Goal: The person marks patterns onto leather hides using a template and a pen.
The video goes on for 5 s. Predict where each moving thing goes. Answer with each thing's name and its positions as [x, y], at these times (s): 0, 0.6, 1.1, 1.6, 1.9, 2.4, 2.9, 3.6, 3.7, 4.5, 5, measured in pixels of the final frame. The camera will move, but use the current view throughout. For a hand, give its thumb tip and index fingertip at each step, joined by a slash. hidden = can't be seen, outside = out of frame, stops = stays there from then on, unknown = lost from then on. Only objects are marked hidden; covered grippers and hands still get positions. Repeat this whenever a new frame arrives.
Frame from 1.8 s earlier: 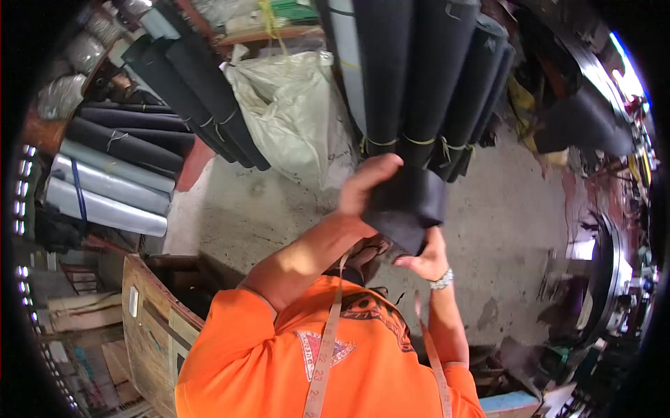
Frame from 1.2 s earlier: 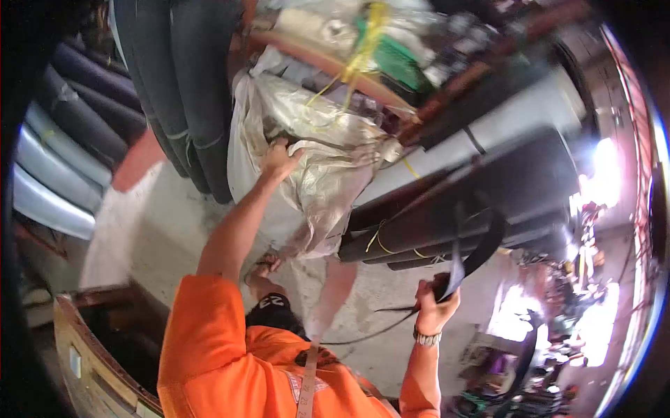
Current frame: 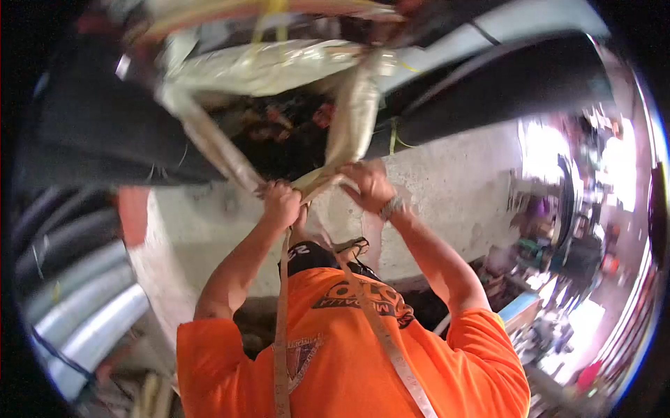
white woven sack: [290, 120] [439, 217] [439, 217] hidden hidden hidden hidden hidden hidden hidden hidden
large black leather hide: hidden [430, 393] [430, 393] [430, 393] [417, 402] [415, 409] [433, 407] [392, 377] [393, 379] [406, 382] [411, 388]
left hand: [295, 204]/[292, 201] [434, 254]/[437, 229] [457, 306]/[457, 297] [487, 350]/[485, 347] [479, 362]/[475, 356] [485, 376]/[484, 370] [488, 405]/[495, 393] [436, 337]/[431, 334] [428, 332]/[427, 328] [435, 399]/[443, 398] [449, 410]/[452, 412]
right hand: [341, 186]/[337, 169] [436, 335]/[437, 331] [433, 375]/[434, 371] [409, 404]/[399, 391] [386, 412]/[385, 395] outside outside outside [320, 417]/[315, 414] [379, 399]/[373, 409] [378, 400]/[372, 409]

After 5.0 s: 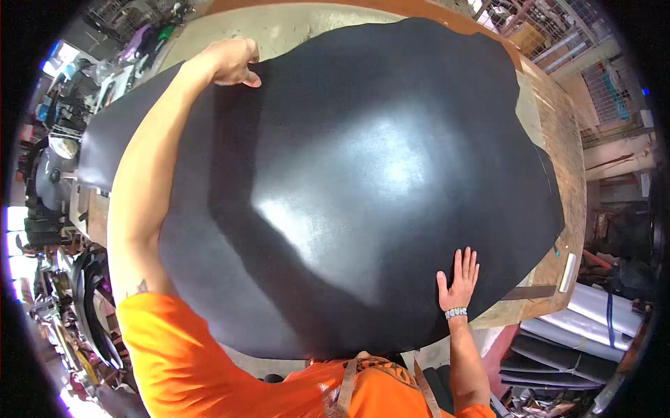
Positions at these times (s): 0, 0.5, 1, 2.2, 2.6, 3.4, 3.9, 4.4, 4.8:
large black leather hide: [345, 188] [392, 368] [428, 364] [491, 337] [426, 353] [421, 348] [490, 299] [494, 290] [428, 273]
left hand: [254, 77]/[244, 62] [395, 387]/[395, 385] [406, 397]/[402, 398] [363, 402]/[365, 399] [374, 389]/[369, 374] [397, 368]/[377, 363] [428, 352]/[419, 345] [546, 248]/[547, 210] [533, 222]/[530, 188]
right hand: [441, 273]/[460, 251] [549, 263]/[523, 230] [572, 247]/[565, 232] [545, 301]/[540, 289] [547, 301]/[545, 288] [549, 298]/[546, 286] [549, 296]/[549, 283] [547, 289]/[548, 282] [549, 279]/[548, 267]

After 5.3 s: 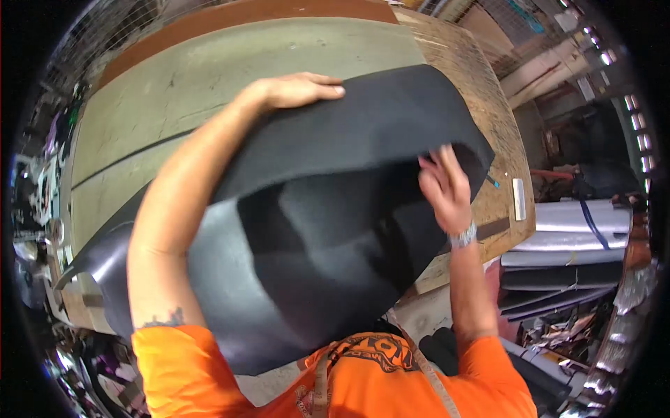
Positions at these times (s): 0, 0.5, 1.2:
large black leather hide: [309, 209] [316, 148] [292, 147]
left hand: [344, 92]/[338, 86] [285, 35]/[288, 46] [186, 93]/[170, 82]
right hand: [419, 180]/[435, 144] [343, 151]/[353, 129] [342, 150]/[353, 129]

